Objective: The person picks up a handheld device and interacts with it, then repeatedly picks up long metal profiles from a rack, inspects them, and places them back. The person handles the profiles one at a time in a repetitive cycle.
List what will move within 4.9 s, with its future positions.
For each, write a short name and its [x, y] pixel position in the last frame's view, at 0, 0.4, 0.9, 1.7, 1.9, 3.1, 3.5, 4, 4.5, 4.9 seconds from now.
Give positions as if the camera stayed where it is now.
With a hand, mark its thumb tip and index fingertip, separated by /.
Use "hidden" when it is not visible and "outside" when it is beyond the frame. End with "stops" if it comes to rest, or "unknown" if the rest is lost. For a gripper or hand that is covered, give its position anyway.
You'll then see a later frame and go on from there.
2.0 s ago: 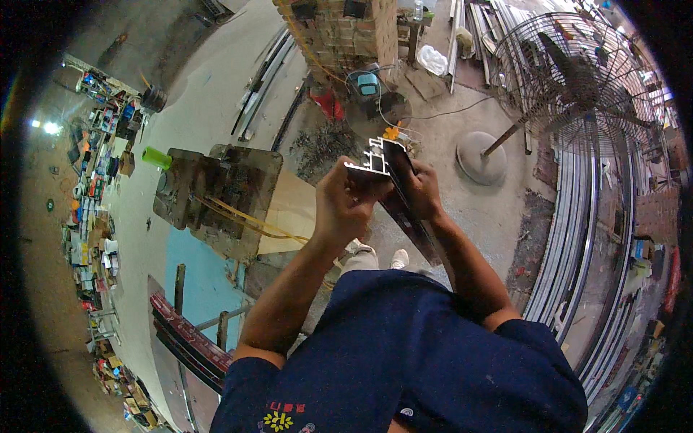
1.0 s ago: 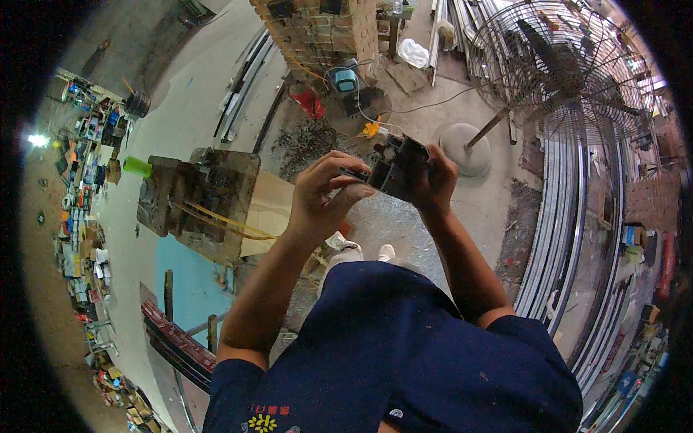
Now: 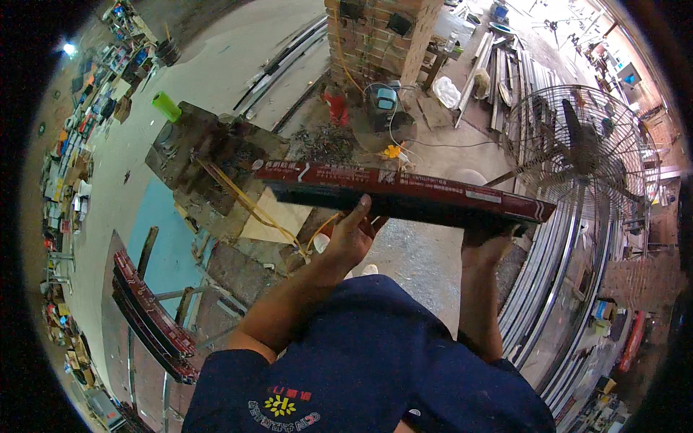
black metal profile with red film: [395, 195] [345, 201] [346, 210] [342, 206] [349, 213] [341, 210] [334, 210] [326, 211] [320, 208] [318, 207]
left hand: [365, 198]/[370, 196] [352, 208]/[351, 201] [375, 232]/[372, 219] [341, 213]/[345, 190] [320, 213]/[328, 162] [286, 170]/[287, 168] [276, 164]/[276, 180] [269, 171]/[265, 187] [262, 167]/[264, 188] [269, 172]/[267, 190]
right hand: [525, 220]/[504, 194] [426, 260]/[427, 242] [395, 241]/[402, 201] [436, 256]/[455, 242] [439, 261]/[448, 249] [415, 248]/[420, 256] [395, 234]/[404, 244] [389, 229]/[401, 242] [378, 226]/[393, 242] [380, 229]/[392, 240]

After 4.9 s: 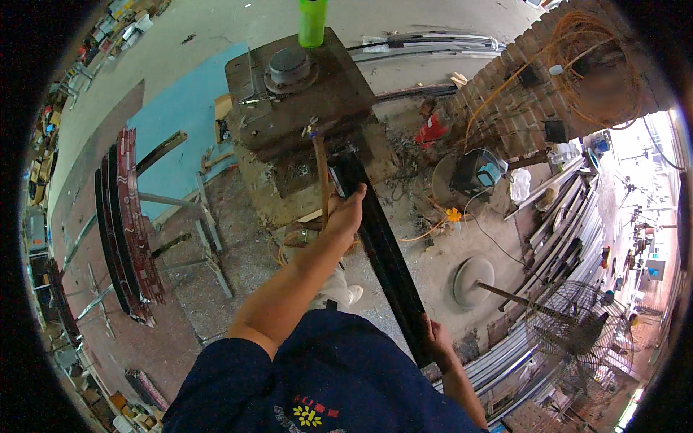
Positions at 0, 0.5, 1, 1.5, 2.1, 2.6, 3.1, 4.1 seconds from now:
black metal profile with red film: [384, 258] [377, 253] [377, 253] [372, 245] [372, 245] [384, 286] [317, 284] [130, 216]
left hand: [362, 186]/[340, 192] [338, 188]/[335, 193] [356, 187]/[334, 196] [357, 185]/[337, 186] [365, 198]/[348, 193] [388, 279]/[381, 263] [277, 307]/[268, 276] [122, 217]/[125, 209]
right hand: [423, 316]/[421, 324] [422, 319]/[419, 330] [419, 318]/[416, 327] [404, 299]/[403, 306] [402, 298]/[399, 302] [405, 327]/[403, 326] [379, 323]/[380, 320] [253, 305]/[259, 301]

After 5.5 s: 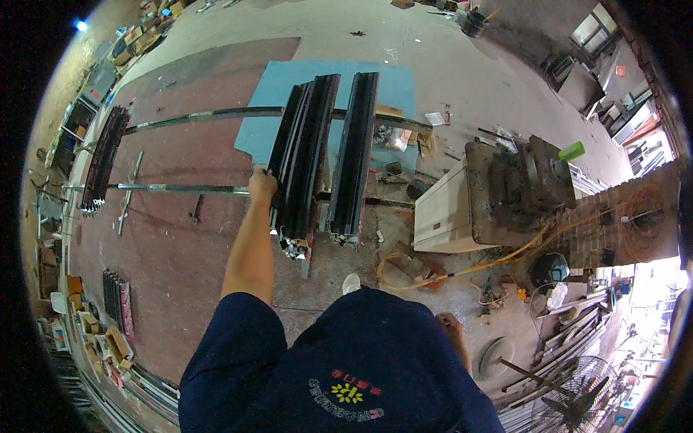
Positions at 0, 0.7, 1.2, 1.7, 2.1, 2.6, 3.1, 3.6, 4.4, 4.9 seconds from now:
black metal profile with red film: [281, 152] [316, 135] [471, 258] [487, 345] [467, 374] [444, 407] [445, 406] [487, 364] [541, 318] [536, 306]
left hand: [267, 170]/[261, 172] [263, 162]/[269, 164] [422, 230]/[417, 230] [499, 333]/[501, 330] [493, 340]/[496, 336] [403, 309]/[399, 302] [458, 305]/[453, 301] [507, 314]/[504, 309] [565, 278]/[559, 280] [548, 276]/[540, 270]
right hand: [438, 318]/[439, 317] [444, 294]/[448, 287] [526, 306]/[534, 297] [493, 386]/[499, 381] [460, 398]/[456, 401] [439, 412]/[436, 415] [443, 413]/[440, 416] [480, 383]/[471, 388] [512, 357]/[512, 351] [520, 349]/[523, 345]

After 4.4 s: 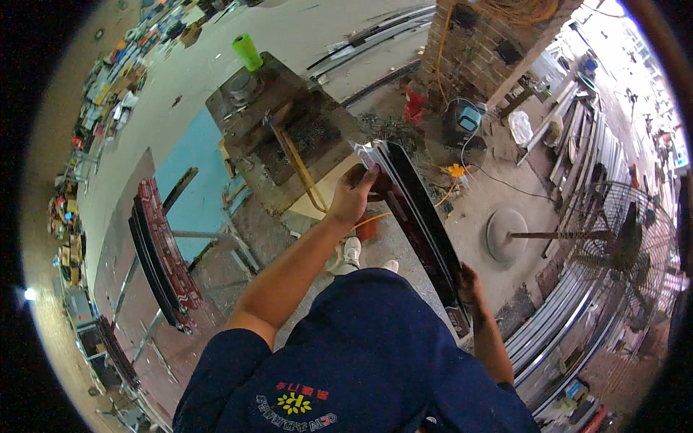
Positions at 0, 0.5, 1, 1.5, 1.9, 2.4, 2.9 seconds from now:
black metal profile with red film: [420, 225] [399, 218] [386, 209] [389, 208] [384, 200] stops
left hand: [372, 170]/[377, 174] [359, 183]/[358, 179] [333, 158]/[332, 165] [336, 158]/[330, 163] [338, 153]/[326, 159] [337, 150]/[327, 153] [331, 148]/[319, 154]
right hand: [453, 273]/[451, 264] [447, 264]/[449, 257] [443, 255]/[446, 256] [446, 252]/[450, 250] [438, 245]/[443, 248] [431, 238]/[436, 241] [427, 238]/[434, 241]

